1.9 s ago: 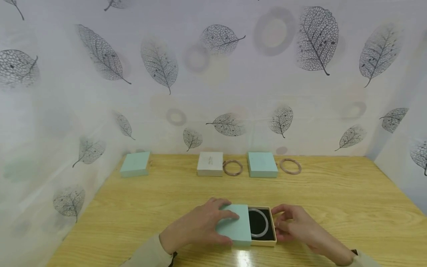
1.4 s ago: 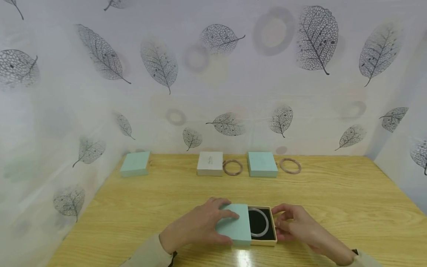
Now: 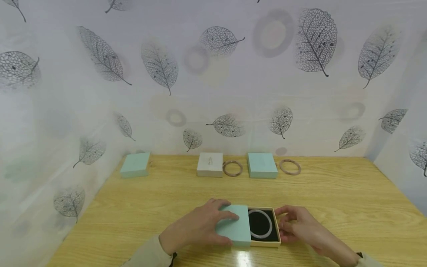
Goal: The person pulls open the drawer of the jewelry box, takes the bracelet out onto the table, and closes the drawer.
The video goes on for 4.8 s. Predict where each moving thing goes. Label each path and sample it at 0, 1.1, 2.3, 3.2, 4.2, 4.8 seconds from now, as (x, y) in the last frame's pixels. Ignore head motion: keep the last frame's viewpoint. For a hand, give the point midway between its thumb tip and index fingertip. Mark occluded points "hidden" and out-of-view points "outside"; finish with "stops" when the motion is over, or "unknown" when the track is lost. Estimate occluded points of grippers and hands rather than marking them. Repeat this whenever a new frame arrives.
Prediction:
mint green jewelry box: hidden (233, 224) (219, 223) stops
pale silver bracelet: (260, 224) (260, 224) (265, 224) (252, 198) (206, 188) (189, 182)
right hand: (277, 221) (284, 221) (273, 218) (259, 192) (210, 183) (195, 186)

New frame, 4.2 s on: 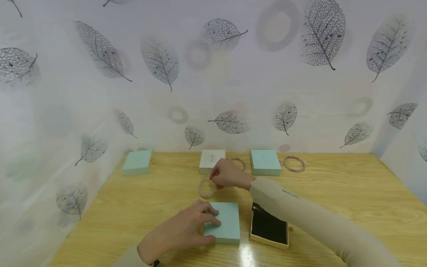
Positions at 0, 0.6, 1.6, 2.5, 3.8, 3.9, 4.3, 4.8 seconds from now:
black-lined jewelry box drawer: (270, 228) (270, 228) (270, 228) (270, 228) (271, 226) (268, 226) (261, 222) (258, 220)
pale silver bracelet: (208, 186) (192, 180) hidden (187, 164) stops
right hand: (212, 180) (198, 184) (185, 170) (224, 172) (289, 223) (287, 223) (277, 219) (275, 217)

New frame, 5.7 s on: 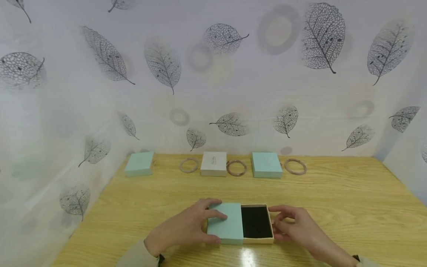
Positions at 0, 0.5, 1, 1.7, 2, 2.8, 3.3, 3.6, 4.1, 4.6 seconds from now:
black-lined jewelry box drawer: (256, 223) (254, 223) (252, 222) (249, 223) (248, 223) (247, 223) (244, 223) (243, 223) hidden hidden
right hand: (272, 218) (267, 217) (263, 217) (258, 217) (256, 218) (252, 217) (248, 218) (244, 218) stops

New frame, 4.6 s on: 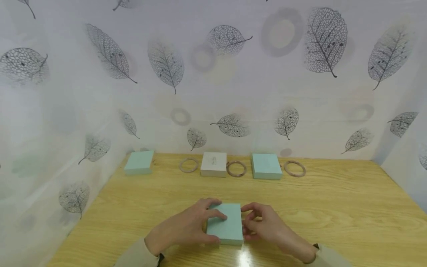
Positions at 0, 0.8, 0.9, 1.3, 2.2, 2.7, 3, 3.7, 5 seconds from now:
mint green jewelry box: (224, 222) (224, 223) (224, 223) (224, 223) (204, 205) (186, 196) (179, 191) (168, 179) (169, 162)
left hand: (223, 232) (229, 235) (229, 235) (229, 233) (209, 218) (189, 206) (182, 200) (173, 184) (169, 166)
right hand: (242, 218) (272, 215) (273, 214) (278, 213) (282, 214) (288, 213) (289, 215) stops

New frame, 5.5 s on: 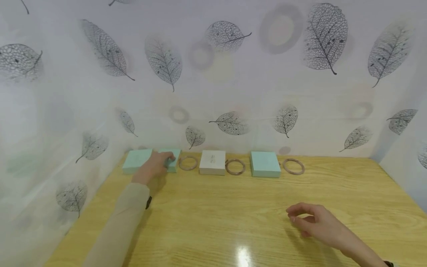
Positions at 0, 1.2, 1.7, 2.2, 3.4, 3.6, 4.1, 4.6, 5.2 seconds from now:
mint green jewelry box: (137, 160) (138, 161) (136, 178) hidden (184, 206) (190, 208) (205, 211) (216, 214) (218, 215)
left hand: (169, 165) (143, 165) (139, 185) unknown
right hand: (289, 217) (289, 218) (290, 219) (289, 218) (286, 221) (284, 220) (275, 219) (254, 216) (238, 211)

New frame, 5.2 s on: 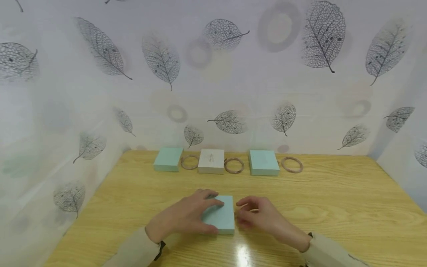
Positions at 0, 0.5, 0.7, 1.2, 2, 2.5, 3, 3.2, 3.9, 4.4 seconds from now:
right hand: (237, 210) (234, 210) (234, 211) (235, 210) (242, 212) (244, 212) (247, 212) (248, 212) (250, 212) (253, 212)

